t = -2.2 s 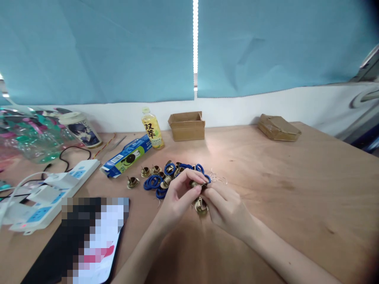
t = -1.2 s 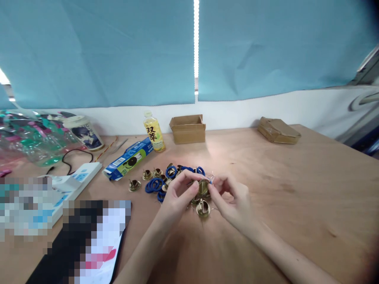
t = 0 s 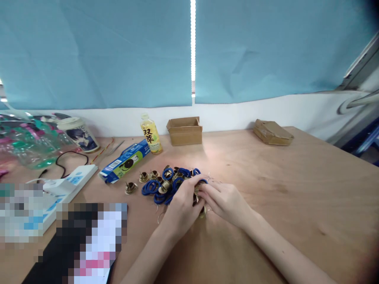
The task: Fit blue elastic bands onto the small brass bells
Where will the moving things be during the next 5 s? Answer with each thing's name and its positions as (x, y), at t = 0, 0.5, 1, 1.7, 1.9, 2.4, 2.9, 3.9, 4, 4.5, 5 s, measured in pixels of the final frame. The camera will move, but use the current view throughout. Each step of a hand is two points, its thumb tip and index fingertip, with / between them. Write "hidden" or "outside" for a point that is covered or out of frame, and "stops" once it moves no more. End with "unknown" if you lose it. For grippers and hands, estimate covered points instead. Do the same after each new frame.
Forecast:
small brass bell: (200, 188) (231, 168) (220, 170) (187, 174) (186, 173) (187, 173) (200, 179) (208, 185) (208, 185) (203, 185) (197, 183)
blue elastic band: hidden (197, 173) (197, 173) (197, 174) (196, 173) (199, 167) (220, 168) (211, 180) (211, 180) (205, 181) (199, 182)
left hand: (199, 195)/(204, 176) (197, 189)/(197, 182) (197, 188)/(201, 181) (192, 181)/(188, 171) (192, 180)/(186, 171) (191, 180)/(187, 168) (203, 188)/(204, 174) (209, 190)/(211, 178) (207, 191)/(210, 179) (206, 189)/(205, 176) (203, 188)/(193, 169)
right hand: (203, 194)/(201, 196) (233, 165)/(234, 170) (224, 166)/(225, 172) (203, 180)/(199, 178) (201, 180)/(195, 179) (203, 178)/(197, 177) (218, 167)/(219, 163) (213, 177)/(204, 177) (214, 178)/(204, 177) (209, 181)/(201, 173) (204, 185)/(197, 177)

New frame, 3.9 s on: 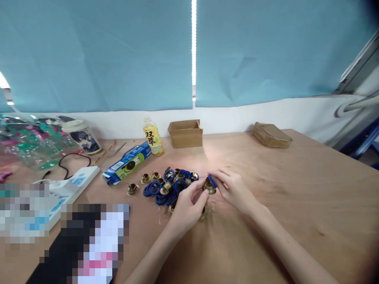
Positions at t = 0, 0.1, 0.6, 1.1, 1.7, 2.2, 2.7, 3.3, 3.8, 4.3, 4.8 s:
small brass bell: (209, 186) (210, 186) (204, 186) (199, 184) (201, 182) (201, 181) (203, 180) (204, 183) (205, 184) stops
blue elastic band: (212, 181) (212, 182) (207, 182) (200, 183) (202, 182) (201, 181) (203, 179) (204, 183) (205, 184) (205, 188) (204, 180)
left hand: (210, 191)/(212, 179) (209, 192)/(211, 180) (207, 190)/(206, 178) (205, 189)/(195, 170) (199, 184)/(197, 169) (197, 180)/(194, 170) (203, 184)/(196, 171) (208, 188)/(205, 178) (210, 189)/(204, 181) (204, 185)/(206, 183) (202, 182)/(204, 177)
right hand: (214, 179)/(205, 178) (215, 179)/(205, 179) (211, 182)/(202, 174) (206, 186)/(199, 179) (206, 190)/(204, 168) (210, 182)/(208, 171) (209, 182)/(203, 174) (212, 183)/(203, 176) (213, 187)/(204, 177) (211, 185)/(204, 184) (212, 182)/(203, 179)

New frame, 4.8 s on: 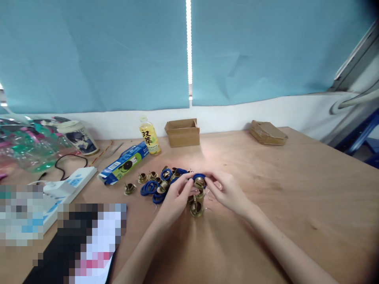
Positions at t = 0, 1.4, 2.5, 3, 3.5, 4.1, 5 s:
small brass bell: (200, 184) (197, 183) (230, 171) stops
blue elastic band: (200, 178) (197, 184) (229, 173) stops
left hand: (197, 180)/(200, 175) (199, 189)/(195, 176) (192, 185)/(192, 186) (190, 185)/(189, 187) (180, 176)/(182, 176) (198, 177)/(202, 178) (197, 182)/(196, 174)
right hand: (207, 180)/(199, 177) (201, 187)/(196, 186) (235, 165)/(234, 168) (233, 167)/(232, 170) (190, 169)/(195, 173) (199, 182)/(199, 188) (201, 184)/(197, 175)

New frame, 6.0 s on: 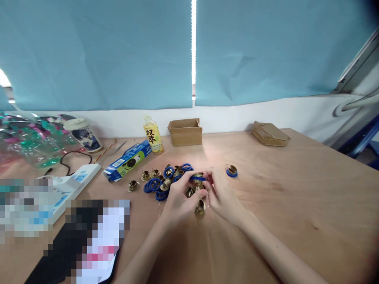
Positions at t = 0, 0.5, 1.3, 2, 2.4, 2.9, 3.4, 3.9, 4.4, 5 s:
small brass bell: (198, 179) (191, 173) (202, 182) (224, 163) (221, 161) (200, 181) (200, 181) (183, 172) (195, 179) (200, 185)
blue elastic band: (198, 178) (192, 173) (198, 182) (203, 183) (215, 195) stops
left hand: (203, 189)/(204, 173) (196, 179)/(197, 169) (196, 178)/(194, 180) (197, 180)/(195, 181) (212, 185)/(213, 177) (201, 177)/(205, 175) (201, 180)/(202, 176) (180, 167)/(182, 167) (201, 181)/(194, 171) (198, 193)/(203, 174)
right hand: (207, 183)/(204, 182) (206, 181)/(201, 177) (205, 177)/(209, 184) (228, 157)/(238, 171) (226, 157)/(231, 167) (199, 190)/(207, 192) (203, 187)/(209, 196) (221, 163)/(219, 177) (214, 171)/(211, 174) (200, 192)/(207, 193)

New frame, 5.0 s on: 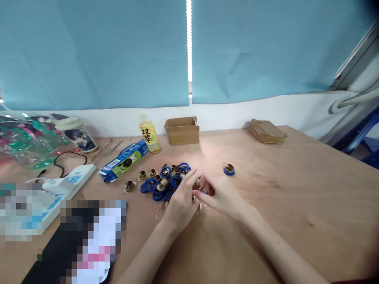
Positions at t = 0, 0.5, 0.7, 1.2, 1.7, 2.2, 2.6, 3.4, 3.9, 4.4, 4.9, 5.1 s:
small brass bell: (197, 185) (202, 187) (212, 184) (227, 181) (230, 183) (230, 182) (229, 182) hidden hidden (232, 182) stops
small brass bell: (199, 189) (199, 189) (199, 189) (199, 189) (199, 189) (199, 189) (199, 189) (200, 188) (193, 182) (185, 172) (192, 176) (193, 177)
blue elastic band: (201, 181) (201, 181) (201, 181) (201, 181) (201, 181) (201, 181) (201, 181) (201, 181) (201, 181) (200, 181) (202, 168) (196, 174)
left hand: (195, 193)/(200, 174) (197, 194)/(204, 177) (198, 191)/(204, 174) (200, 191)/(204, 185) (197, 190)/(201, 186) (198, 190)/(201, 184) (199, 189)/(198, 185) (199, 188)/(201, 184) (186, 177)/(190, 172) (180, 168)/(181, 166) (196, 179)/(188, 170) (200, 182)/(189, 170)
right hand: (197, 192)/(205, 192) (197, 190)/(198, 184) (197, 186)/(199, 184) (228, 178)/(229, 177) (229, 179)/(232, 179) (231, 178)/(232, 179) (232, 170)/(232, 174) (211, 190)/(209, 190) (211, 186)/(207, 184) (203, 183)/(199, 184) (208, 177)/(204, 172) (202, 183)/(198, 181)

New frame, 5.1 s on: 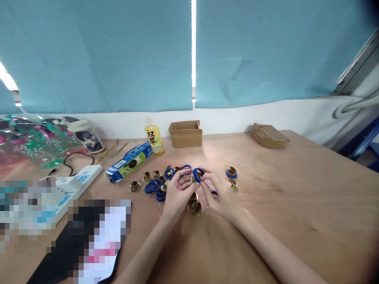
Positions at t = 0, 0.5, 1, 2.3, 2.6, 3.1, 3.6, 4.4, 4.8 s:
small brass bell: (195, 177) (199, 177) (199, 177) (203, 181) (203, 181) (202, 182) (202, 183) (200, 180) (196, 178)
blue elastic band: (198, 175) (198, 176) (198, 177) (203, 179) (203, 179) (202, 181) (202, 183) (200, 179) (196, 179)
left hand: (202, 183)/(192, 171) (199, 182)/(192, 169) (195, 177)/(189, 167) (204, 183)/(199, 178) (203, 185)/(200, 176) (203, 186)/(201, 177) (201, 181)/(203, 180) (199, 178)/(199, 179) (203, 180)/(198, 172)
right hand: (205, 185)/(200, 182) (203, 184)/(199, 171) (202, 184)/(201, 169) (206, 178)/(199, 178) (206, 185)/(197, 178) (205, 184)/(196, 177) (209, 183)/(195, 178) (206, 176)/(203, 176) (205, 177)/(201, 176)

